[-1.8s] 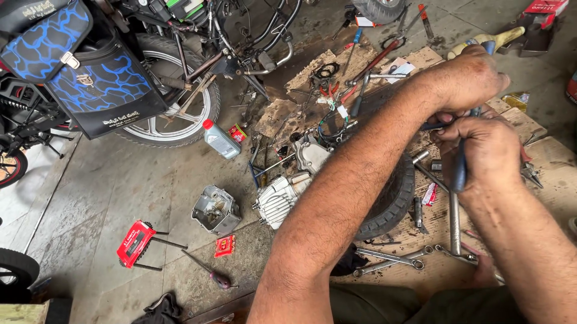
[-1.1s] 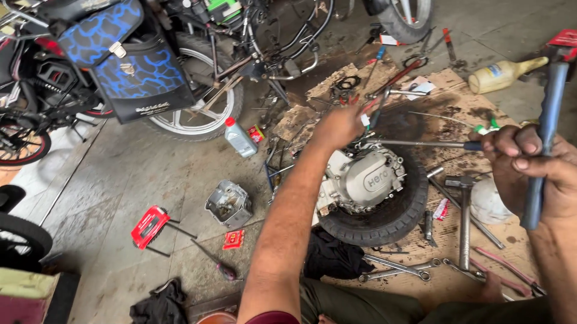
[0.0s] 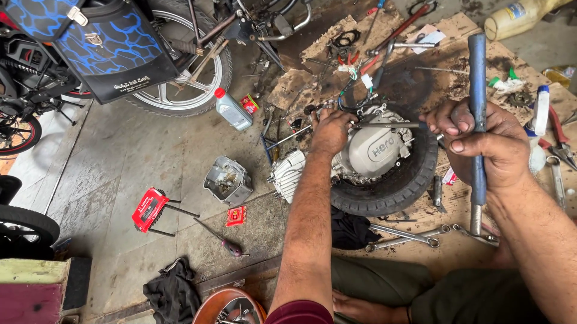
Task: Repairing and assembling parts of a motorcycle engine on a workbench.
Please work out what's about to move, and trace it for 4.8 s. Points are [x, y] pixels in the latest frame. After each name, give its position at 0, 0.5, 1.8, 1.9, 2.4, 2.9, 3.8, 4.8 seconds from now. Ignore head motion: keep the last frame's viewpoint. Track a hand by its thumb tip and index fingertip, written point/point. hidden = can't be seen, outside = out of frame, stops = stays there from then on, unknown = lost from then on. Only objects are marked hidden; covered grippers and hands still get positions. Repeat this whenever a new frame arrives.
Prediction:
blue T-handle socket wrench: [477, 121] [472, 116] [341, 129] [352, 127] [367, 128] [382, 109] [411, 86] [420, 91]
left hand: [353, 129]/[357, 121] [349, 131]/[361, 121] [363, 127]/[360, 118] [363, 127]/[360, 116] [356, 123]/[353, 111] [356, 121]/[354, 113] [346, 120]/[354, 109] [372, 113]/[372, 101]
right hand: [461, 150]/[469, 138] [454, 140]/[470, 133] [378, 123]/[386, 112] [374, 125]/[387, 111] [375, 120]/[379, 105] [384, 113]/[398, 90] [397, 103]/[404, 88] [401, 100]/[401, 83]

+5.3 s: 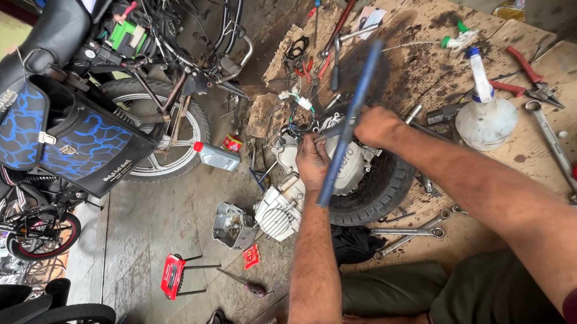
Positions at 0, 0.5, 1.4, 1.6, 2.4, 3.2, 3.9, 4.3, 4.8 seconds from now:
blue T-handle socket wrench: [350, 123] [351, 130] [359, 129] [357, 122] [327, 130] [332, 141] [368, 131] [374, 129] [377, 137]
left hand: [316, 134]/[321, 138] [322, 137]/[322, 139] [325, 139]/[323, 138] [323, 138]/[323, 139] [312, 144]/[308, 135] [277, 78]/[271, 83] [399, 16]/[363, 36] [434, 14]/[390, 34] [331, 65]/[327, 31]
right hand: [368, 129]/[362, 121] [365, 142]/[364, 135] [373, 116]/[373, 122] [431, 14]/[419, 20] [326, 153]/[327, 118] [344, 165]/[328, 150] [367, 163]/[360, 148] [365, 165]/[360, 145] [359, 160]/[362, 148]

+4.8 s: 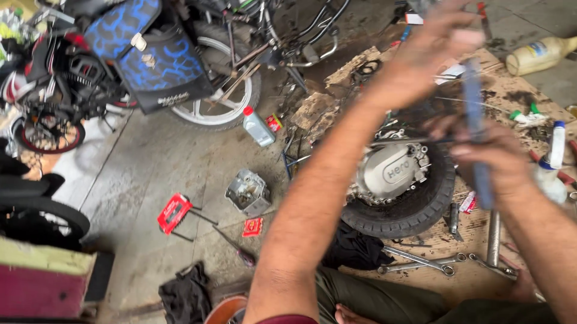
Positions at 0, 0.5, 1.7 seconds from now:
blue T-handle socket wrench: [476, 135] [465, 119] [446, 106]
left hand: [462, 57]/[466, 31] [349, 145]/[347, 128] [398, 132]/[399, 111]
right hand: [447, 152]/[456, 140] [442, 156]/[444, 143] [408, 127]/[414, 116]

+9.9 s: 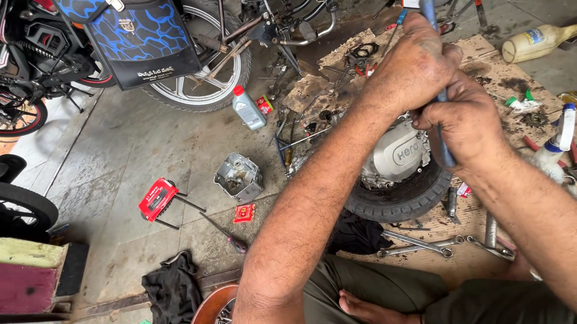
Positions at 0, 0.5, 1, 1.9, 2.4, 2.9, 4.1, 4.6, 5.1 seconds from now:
blue T-handle socket wrench: [441, 95] [440, 100] [435, 99] [512, 120] [482, 138] [489, 136] [453, 105] [471, 102] [472, 109]
left hand: [458, 46]/[422, 34] [458, 55]/[423, 39] [450, 56]/[420, 39] [405, 110]/[410, 75] [360, 145]/[357, 134] [360, 145]/[356, 138] [405, 122]/[407, 98] [400, 126]/[403, 110] [394, 130]/[402, 120]
right hand: [419, 122]/[414, 87] [420, 123]/[421, 96] [414, 128]/[415, 100] [479, 151]/[487, 133] [467, 176]/[465, 148] [472, 170]/[471, 141] [422, 113]/[432, 99] [418, 116]/[432, 101] [412, 118]/[435, 98]

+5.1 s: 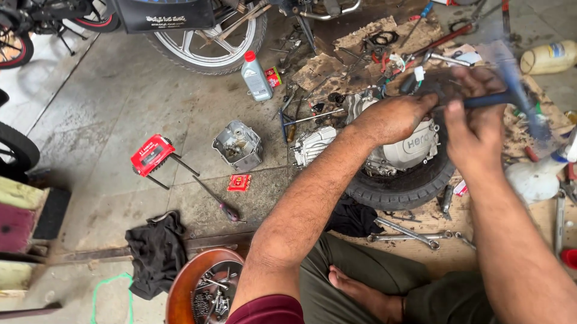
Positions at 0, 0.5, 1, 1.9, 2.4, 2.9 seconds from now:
blue T-handle socket wrench: [512, 95] [505, 104] [494, 99] [488, 114] [490, 122] [511, 114]
left hand: [421, 112]/[431, 103] [409, 119]/[422, 105] [401, 122]/[410, 107] [404, 131]/[414, 115] [515, 41]/[475, 49] outside/[560, 14]
right hand: [448, 97]/[478, 77] [437, 117]/[458, 92] [429, 115]/[444, 100] [465, 118]/[473, 65] [478, 125]/[472, 117] [472, 133]/[488, 116]

